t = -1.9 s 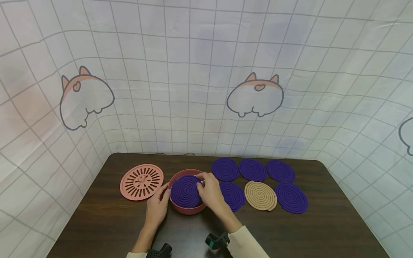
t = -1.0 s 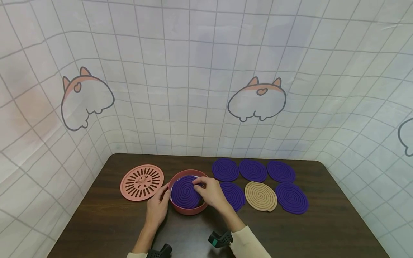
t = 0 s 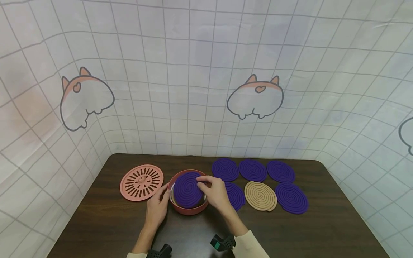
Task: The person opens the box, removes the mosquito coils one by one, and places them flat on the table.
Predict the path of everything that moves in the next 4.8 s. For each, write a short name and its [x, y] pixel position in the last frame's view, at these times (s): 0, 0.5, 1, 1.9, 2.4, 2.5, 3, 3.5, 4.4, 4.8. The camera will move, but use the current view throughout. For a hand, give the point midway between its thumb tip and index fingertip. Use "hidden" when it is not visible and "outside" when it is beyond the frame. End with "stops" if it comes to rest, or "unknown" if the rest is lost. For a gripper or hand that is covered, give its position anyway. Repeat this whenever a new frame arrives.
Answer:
purple mosquito coil: [189, 190] [191, 189] [196, 191] [203, 194] [209, 199] [210, 200] [217, 207] [224, 213] [229, 227] [230, 230]
right hand: [197, 179] [200, 179] [206, 181] [213, 185] [218, 190] [219, 191] [226, 197] [233, 203] [238, 215] [237, 217]

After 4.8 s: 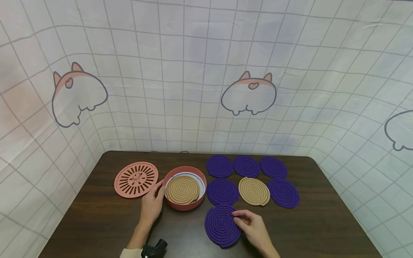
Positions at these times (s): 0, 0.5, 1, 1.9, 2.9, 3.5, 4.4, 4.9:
right hand: [231, 213] [235, 210] [235, 212] [238, 212] [234, 194] [224, 183] [207, 176] [199, 176]

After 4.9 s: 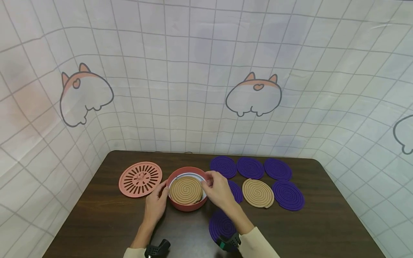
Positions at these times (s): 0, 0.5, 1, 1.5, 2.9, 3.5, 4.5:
right hand: [203, 177] [197, 175] [196, 175] [194, 179] [196, 174] [195, 175] [195, 177]

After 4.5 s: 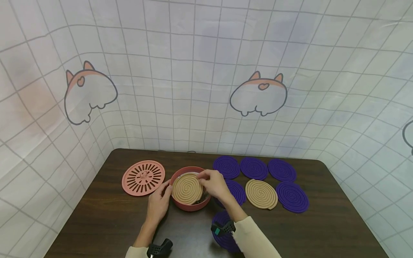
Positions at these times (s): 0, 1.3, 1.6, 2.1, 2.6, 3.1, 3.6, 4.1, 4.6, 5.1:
tan mosquito coil: [187, 189] [189, 188] [189, 188] [190, 187] [189, 184] [194, 180] [203, 180] [212, 183] [222, 185] [235, 190]
right hand: [198, 177] [197, 180] [195, 181] [196, 180] [196, 179] [202, 175] [211, 175] [221, 179] [231, 182] [244, 187]

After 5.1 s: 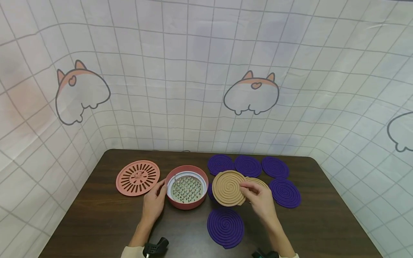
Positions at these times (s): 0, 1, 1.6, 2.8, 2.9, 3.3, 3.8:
tan mosquito coil: [230, 188] [253, 207] [262, 219] [263, 225] stops
right hand: [238, 184] [261, 202] [269, 213] [279, 216] [280, 217] [273, 216] [260, 207]

